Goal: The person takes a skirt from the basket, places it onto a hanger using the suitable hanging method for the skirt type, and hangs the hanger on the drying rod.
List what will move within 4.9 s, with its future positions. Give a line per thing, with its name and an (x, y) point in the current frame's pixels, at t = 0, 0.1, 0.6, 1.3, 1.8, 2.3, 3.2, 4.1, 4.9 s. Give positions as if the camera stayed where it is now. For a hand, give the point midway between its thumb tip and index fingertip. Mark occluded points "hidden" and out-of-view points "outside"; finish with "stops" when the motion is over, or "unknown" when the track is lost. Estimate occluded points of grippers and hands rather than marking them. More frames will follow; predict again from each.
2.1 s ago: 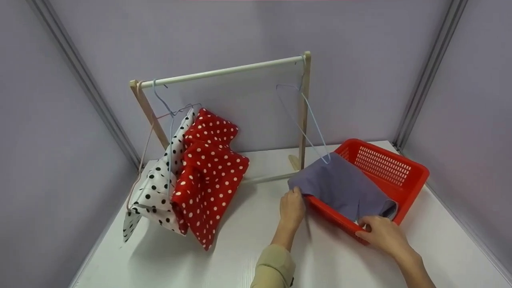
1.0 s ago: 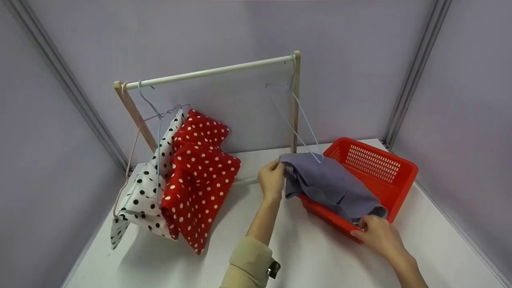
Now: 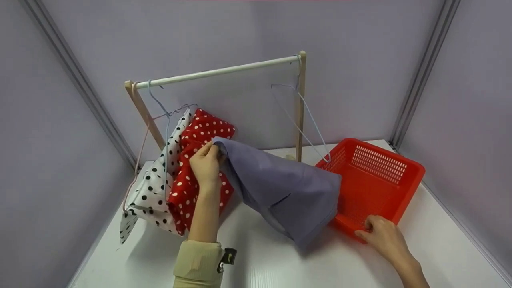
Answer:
purple skirt: (284, 190) (282, 192) (285, 200) (295, 206) (287, 202) (288, 201) (287, 201) (264, 211) (265, 215)
left hand: (215, 142) (211, 144) (222, 165) (267, 210) (327, 212) (317, 209) (268, 187) (223, 178) (229, 184)

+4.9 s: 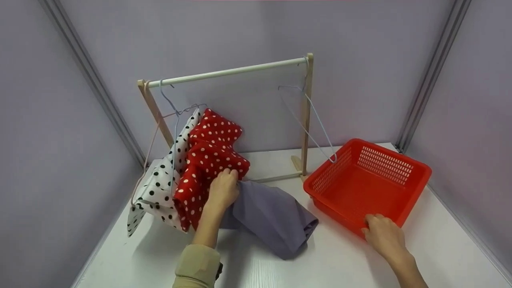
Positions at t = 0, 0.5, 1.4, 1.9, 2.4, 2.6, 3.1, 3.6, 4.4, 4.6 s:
purple skirt: (268, 216) (269, 216) (268, 201) (264, 198) (267, 183) (273, 186) (289, 201) (285, 206) (280, 191) hidden
left hand: (234, 183) (236, 180) (225, 170) (214, 166) (215, 178) (232, 188) (276, 161) (260, 181) (219, 202) unknown
right hand: (363, 229) (303, 228) (307, 172) (306, 163) (301, 127) (298, 122) (287, 138) (291, 151) (313, 134) unknown

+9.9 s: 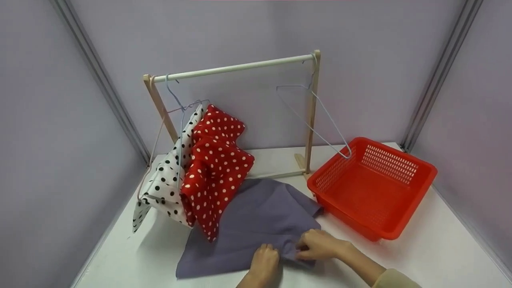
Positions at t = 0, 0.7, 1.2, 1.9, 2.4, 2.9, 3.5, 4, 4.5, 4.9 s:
purple skirt: (256, 226) (254, 225) (252, 224) (248, 218) (251, 219) stops
light blue wire hanger: (314, 112) (314, 112) (314, 112) (314, 112) (314, 112) (314, 112) (313, 115) (316, 115) (306, 164) (303, 191)
left hand: (273, 258) (259, 261) (251, 258) (247, 254) (258, 251) (258, 250) (262, 248) (264, 247) (263, 246) (265, 250)

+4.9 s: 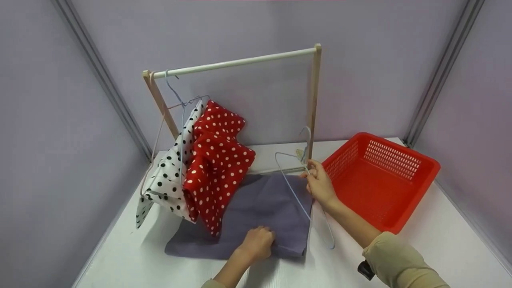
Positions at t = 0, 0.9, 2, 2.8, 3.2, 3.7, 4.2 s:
purple skirt: (253, 217) (253, 219) (247, 208) (248, 203) (249, 204) (248, 220) (245, 221)
light blue wire hanger: (305, 186) (315, 203) (326, 209) (328, 207) (317, 205) (300, 211) (292, 218)
left hand: (267, 244) (277, 248) (240, 188) (233, 183) (235, 184) (261, 205) (266, 230)
right hand: (306, 167) (310, 181) (319, 181) (319, 182) (318, 180) (303, 186) (294, 199)

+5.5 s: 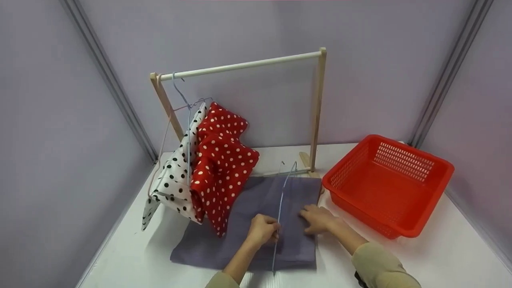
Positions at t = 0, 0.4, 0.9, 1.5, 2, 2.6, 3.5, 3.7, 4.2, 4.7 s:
purple skirt: (258, 224) (256, 226) (264, 226) (269, 226) (270, 225) (267, 219) stops
light blue wire hanger: (281, 208) (279, 207) (270, 204) (269, 203) (272, 201) (273, 190) (271, 183) stops
left hand: (279, 227) (277, 224) (271, 222) (270, 220) (274, 220) (274, 206) (272, 201) stops
right hand: (301, 222) (303, 220) (318, 209) (325, 216) (300, 257) (282, 251) unknown

